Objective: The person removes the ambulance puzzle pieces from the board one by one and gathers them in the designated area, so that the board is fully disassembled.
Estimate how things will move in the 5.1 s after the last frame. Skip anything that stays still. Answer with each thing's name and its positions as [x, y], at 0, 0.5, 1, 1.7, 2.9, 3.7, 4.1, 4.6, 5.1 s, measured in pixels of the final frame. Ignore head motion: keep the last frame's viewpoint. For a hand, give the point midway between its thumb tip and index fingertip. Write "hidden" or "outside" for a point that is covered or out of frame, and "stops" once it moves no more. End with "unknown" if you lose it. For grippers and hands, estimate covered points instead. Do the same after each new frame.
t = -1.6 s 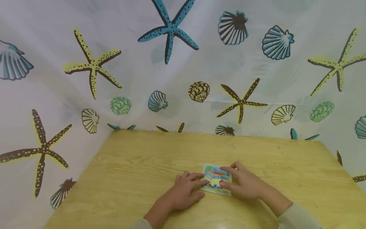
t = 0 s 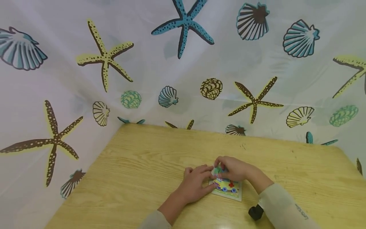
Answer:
green and blue corner puzzle piece: [218, 170] [217, 170] [221, 169] [247, 173] hidden hidden hidden hidden hidden
blue and red edge puzzle piece: [226, 172] [226, 172] [226, 172] [226, 172] [226, 172] [226, 171] [225, 173] [224, 173] [240, 169]
right hand: [203, 165] [203, 166] [208, 163] [231, 166] [217, 163] [207, 167] [208, 167] [210, 166] [225, 162]

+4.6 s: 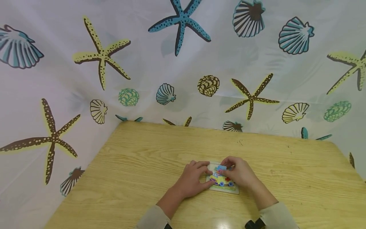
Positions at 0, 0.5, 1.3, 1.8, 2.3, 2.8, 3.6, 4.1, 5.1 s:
blue and red edge puzzle piece: [221, 169] [237, 165] [258, 170] stops
blue and orange corner puzzle piece: [230, 169] [230, 169] [230, 169] [230, 169] [230, 169] [230, 169] [229, 169] [230, 170] [242, 168]
right hand: [207, 162] [222, 158] [239, 165] [232, 161] [214, 162] [213, 164] [212, 165] [214, 166] [225, 160]

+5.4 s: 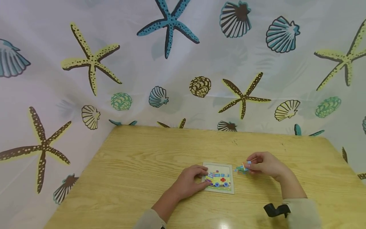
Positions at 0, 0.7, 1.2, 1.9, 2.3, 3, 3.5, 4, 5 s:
blue and orange corner puzzle piece: [248, 165] [266, 168] [267, 172] stops
ambulance windshield puzzle piece: [210, 175] [210, 175] [210, 175] [210, 175] [210, 175] [210, 175] [210, 174] [211, 171] [239, 173]
right hand: [230, 159] [248, 162] [250, 167] [230, 159] [209, 163] [199, 168] [200, 167] [202, 164] [225, 166]

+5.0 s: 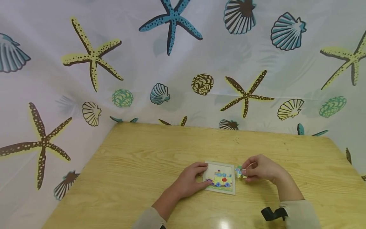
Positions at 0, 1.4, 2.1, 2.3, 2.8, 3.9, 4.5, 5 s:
yellow ambulance center puzzle piece: [218, 177] [218, 177] [218, 177] [218, 177] [222, 174] [246, 176] [256, 180] [256, 181]
right hand: [227, 165] [221, 160] [206, 166] [206, 167] [208, 165] [232, 168] [241, 173] [241, 174]

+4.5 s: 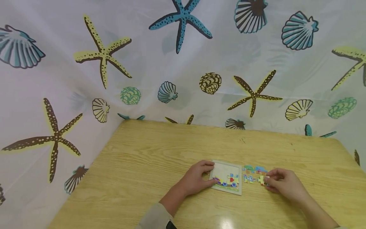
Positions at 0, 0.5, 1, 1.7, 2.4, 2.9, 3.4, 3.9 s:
red cross puzzle piece: [233, 178] [233, 178] [233, 178] [233, 178] [233, 178] [233, 179] [236, 177] [259, 178]
right hand: [247, 172] [248, 173] [230, 170] [221, 173] [220, 174] [221, 172] [223, 169] [242, 171]

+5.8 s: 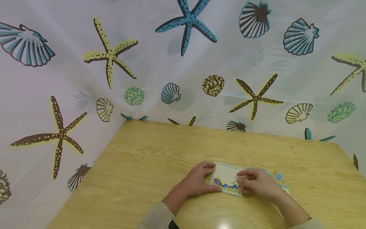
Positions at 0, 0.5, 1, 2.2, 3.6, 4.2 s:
purple bumper corner puzzle piece: [218, 182] [218, 182] [219, 179] [250, 189] hidden hidden
right hand: [222, 171] [206, 174] [206, 170] [234, 180] [215, 178] [216, 178]

